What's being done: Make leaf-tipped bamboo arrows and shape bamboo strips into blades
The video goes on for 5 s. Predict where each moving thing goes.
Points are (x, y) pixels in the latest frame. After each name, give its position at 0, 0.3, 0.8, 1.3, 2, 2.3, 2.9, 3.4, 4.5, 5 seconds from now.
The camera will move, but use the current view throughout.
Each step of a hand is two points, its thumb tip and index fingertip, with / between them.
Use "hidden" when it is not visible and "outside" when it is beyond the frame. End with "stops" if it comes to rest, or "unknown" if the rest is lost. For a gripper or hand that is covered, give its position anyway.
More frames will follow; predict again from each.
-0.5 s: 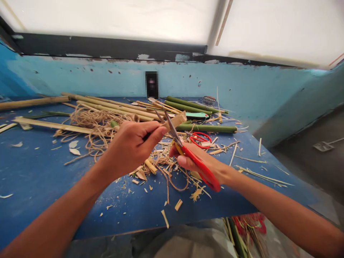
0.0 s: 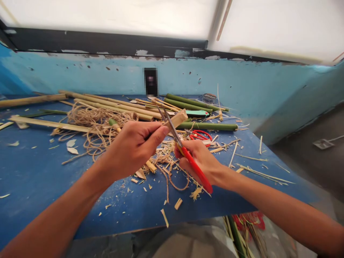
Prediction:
scissors with red and yellow handles: (186, 153) (185, 151) (186, 149) (183, 150) (184, 152) (184, 153) (181, 153) (180, 143) (181, 141) (106, 151)
short flat bamboo strip: (171, 123) (171, 121) (167, 122) (160, 114) (166, 125) (167, 124) (164, 123) (159, 118) (152, 123) hidden
left hand: (167, 131)/(155, 150) (168, 127)/(153, 146) (164, 128)/(150, 146) (160, 121)/(150, 141) (165, 129)/(151, 149) (166, 132)/(152, 152) (166, 128)/(153, 147) (160, 123)/(146, 144) (153, 120)/(137, 139) unknown
right hand: (178, 163)/(183, 163) (178, 162)/(184, 164) (169, 157)/(179, 162) (166, 156)/(176, 157) (168, 160)/(172, 161) (171, 159)/(181, 163) (172, 161)/(180, 163) (165, 154)/(168, 159) (173, 150)/(178, 161) (104, 159)/(121, 157)

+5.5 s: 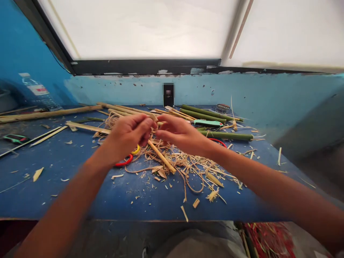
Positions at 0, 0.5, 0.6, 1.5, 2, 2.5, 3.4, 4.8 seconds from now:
short flat bamboo strip: (156, 125) (201, 144) (200, 145) (192, 151) (191, 153) (191, 153) (194, 156) (195, 152)
thick bamboo arrow with twine-bound tip: (157, 152) (160, 149) (159, 150) (156, 139) (152, 140) (150, 143) (149, 142) (153, 147)
left hand: (156, 123)/(155, 131) (177, 163)/(179, 161) (172, 167)/(174, 167) (182, 153)/(184, 149) (183, 156)/(185, 150) (185, 156)/(185, 150) (183, 159)/(186, 157) (185, 158)/(189, 149)
right hand: (153, 135)/(149, 129) (201, 143)/(202, 142) (200, 147)/(203, 144) (196, 157)/(198, 158) (192, 158)/(201, 167) (192, 154)/(193, 165) (193, 160)/(195, 166) (197, 154)/(202, 161)

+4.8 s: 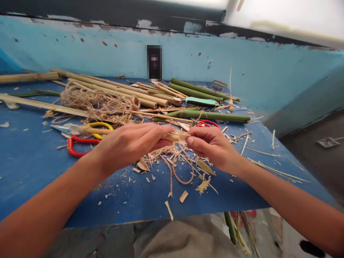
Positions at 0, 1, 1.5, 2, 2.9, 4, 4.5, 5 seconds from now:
short flat bamboo strip: (183, 138) (184, 138) (196, 160) (195, 162) (194, 163) hidden hidden hidden
thick bamboo arrow with twine-bound tip: (121, 133) (123, 139) (129, 141) (134, 137) (132, 138) (145, 116) (136, 114) (160, 134)
left hand: (170, 147)/(175, 134) (170, 146)/(165, 140) (176, 158)/(166, 153) (177, 160)/(168, 149) (169, 153)/(174, 149) (138, 116)/(146, 108) (100, 81)/(116, 92) (111, 87)/(123, 98)
right hand: (186, 141)/(192, 150) (186, 143)/(185, 143) (185, 167)/(184, 149) (186, 174)/(185, 151) (184, 167)/(183, 159) unknown

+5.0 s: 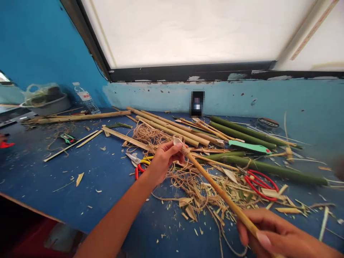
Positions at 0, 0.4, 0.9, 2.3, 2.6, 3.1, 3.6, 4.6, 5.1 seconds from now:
thick bamboo arrow with twine-bound tip: (220, 192) (226, 201) (226, 209) (256, 250) (257, 248) outside (246, 254) outside outside
left hand: (183, 144)/(187, 148) (185, 145)/(193, 147) (190, 153)/(195, 146) (215, 201)/(225, 186) (209, 189)/(222, 172) (214, 211)/(235, 196) (216, 197)/(236, 194) (247, 252)/(262, 254) (247, 246)/(255, 245)
right hand: (251, 229)/(239, 239) (242, 230)/(233, 233) (240, 238)/(229, 243) outside outside outside outside (261, 244)/(249, 238) (245, 235)/(254, 240)

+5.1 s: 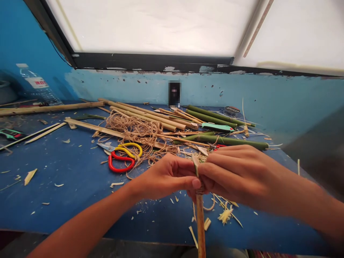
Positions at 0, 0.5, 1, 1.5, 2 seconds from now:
thick bamboo arrow with twine-bound tip: (200, 219) (198, 211) (203, 196) (208, 183) (207, 183)
left hand: (204, 187)/(212, 187) (198, 173)/(207, 172) (188, 154)/(197, 148) (164, 127)/(172, 143) (170, 134)/(160, 155)
right hand: (202, 179)/(212, 184) (215, 172)/(216, 179) (208, 199)/(195, 209) (205, 194)/(218, 209) (207, 194)/(218, 214)

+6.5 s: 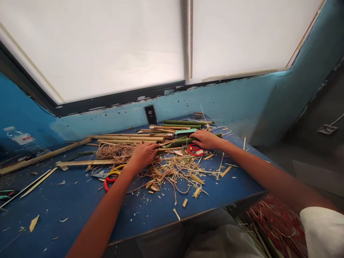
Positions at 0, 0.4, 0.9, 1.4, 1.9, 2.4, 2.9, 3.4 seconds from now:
thin bamboo arrow with pale tip: (169, 149) (167, 152) (162, 162) (173, 156) (169, 155) (166, 144) (173, 133) (172, 133)
left hand: (157, 151)/(157, 146) (157, 152)/(160, 149) (160, 159)/(165, 152) (160, 157)/(171, 151) (163, 158)/(172, 153) (149, 150)/(150, 146) (137, 154)/(140, 155) (122, 148)/(124, 143)
right hand: (193, 142)/(190, 139) (193, 142)/(190, 139) (193, 142)/(190, 140) (190, 143)/(188, 141) (181, 158)/(184, 159) (189, 139)/(190, 140) (197, 132)/(194, 133) (196, 133)/(193, 133)

